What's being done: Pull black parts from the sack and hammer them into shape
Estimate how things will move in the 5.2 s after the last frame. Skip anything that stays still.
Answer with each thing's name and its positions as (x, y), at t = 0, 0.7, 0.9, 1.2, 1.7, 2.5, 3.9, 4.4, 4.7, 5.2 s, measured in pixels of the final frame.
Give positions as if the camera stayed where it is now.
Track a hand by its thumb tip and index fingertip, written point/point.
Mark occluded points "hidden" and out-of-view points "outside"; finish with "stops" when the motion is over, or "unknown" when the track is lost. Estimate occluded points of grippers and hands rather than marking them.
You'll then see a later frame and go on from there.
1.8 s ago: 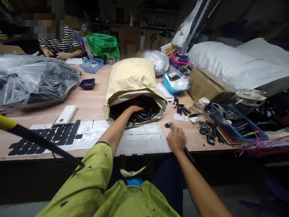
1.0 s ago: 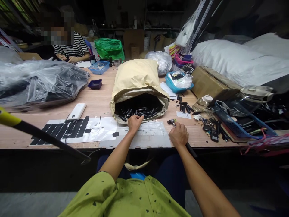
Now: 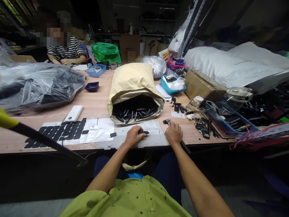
small metal hammer: (175, 133) (176, 132) (176, 134) (170, 139) (158, 144) (170, 136) (175, 131) (175, 131) (175, 131) (176, 129)
black plastic part: hidden hidden hidden hidden hidden hidden hidden (125, 121) (146, 130) (146, 131)
left hand: (144, 134)/(142, 132) (145, 137)/(144, 135) (145, 137)/(145, 135) (146, 137)/(146, 135) (147, 137)/(148, 134) (148, 138)/(148, 135) (119, 120)/(123, 119) (126, 121)/(128, 119) (144, 132)/(145, 130) (146, 133)/(146, 131)
right hand: (170, 127)/(170, 123) (174, 132)/(176, 128) (176, 136)/(176, 134) (172, 142)/(170, 140) (162, 149)/(158, 141) (172, 139)/(170, 134) (175, 132)/(174, 128) stops

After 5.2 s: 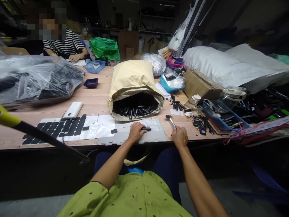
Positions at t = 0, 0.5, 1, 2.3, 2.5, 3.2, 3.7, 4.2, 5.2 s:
small metal hammer: (175, 127) (160, 140) (156, 138) (171, 127) (170, 127) (169, 127) (170, 127) (160, 136) (173, 129)
black plastic part: (146, 128) (146, 129) (146, 129) (139, 145) hidden hidden hidden hidden hidden
black plastic part: hidden hidden hidden hidden hidden (135, 121) (144, 129) (145, 129) (146, 130)
left hand: (145, 130)/(146, 129) (146, 130)/(146, 128) (146, 130)/(147, 129) (140, 147)/(141, 143) (135, 123)/(134, 123) (139, 122)/(136, 118) (144, 130)/(145, 128) (145, 131)/(146, 129) (146, 132)/(147, 130)
right hand: (174, 129)/(173, 127) (162, 143)/(158, 137) (158, 141)/(154, 136) (170, 129)/(170, 125) (170, 128)/(170, 125) (170, 128)/(170, 125) (170, 128)/(170, 125) (162, 139)/(158, 135) (172, 130)/(171, 126)

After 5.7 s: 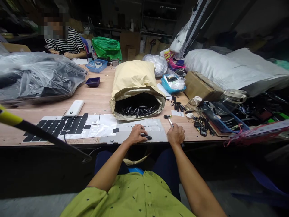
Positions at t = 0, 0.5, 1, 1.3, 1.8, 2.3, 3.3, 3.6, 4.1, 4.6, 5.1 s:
small metal hammer: (173, 127) (172, 127) (172, 127) (172, 127) (172, 126) (160, 136) (172, 127) stops
black plastic part: hidden hidden (133, 114) (146, 126) (146, 128) (147, 128) (147, 129) (147, 130) (143, 150) hidden hidden
left hand: (146, 140)/(147, 137) (142, 126)/(141, 125) (137, 116)/(136, 115) (143, 128)/(145, 125) (146, 130)/(147, 128) (146, 130)/(147, 128) (146, 131)/(147, 129) (147, 132)/(147, 130) (141, 152)/(143, 148) (133, 109)/(131, 108) (134, 113)/(134, 112)
right hand: (172, 128)/(172, 125) (172, 128)/(172, 125) (171, 128)/(172, 125) (172, 127)/(172, 124) (172, 128)/(172, 124) (161, 138)/(158, 134) (172, 129)/(171, 126) stops

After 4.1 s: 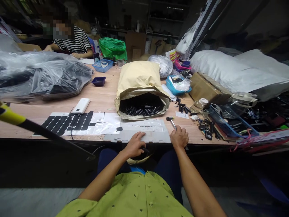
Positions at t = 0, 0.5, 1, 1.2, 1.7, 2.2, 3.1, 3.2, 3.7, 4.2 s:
small metal hammer: (175, 128) (175, 129) (175, 129) (175, 129) (175, 128) (162, 140) (170, 130) (174, 128) stops
black plastic part: hidden hidden (137, 112) (148, 126) (148, 129) (149, 129) (149, 129) (149, 130) hidden hidden
left hand: (143, 152)/(145, 149) (136, 109)/(134, 108) (138, 113)/(138, 112) (148, 127)/(149, 125) (148, 131)/(149, 129) (149, 131)/(150, 129) (148, 132)/(149, 129) (149, 132)/(150, 130) (139, 155)/(143, 152) (141, 121)/(143, 119)
right hand: (175, 130)/(175, 127) (175, 130)/(175, 127) (174, 130)/(175, 127) (174, 130)/(175, 127) (176, 129)/(174, 127) (164, 142)/(160, 139) (170, 132)/(168, 129) (174, 129)/(173, 126) stops

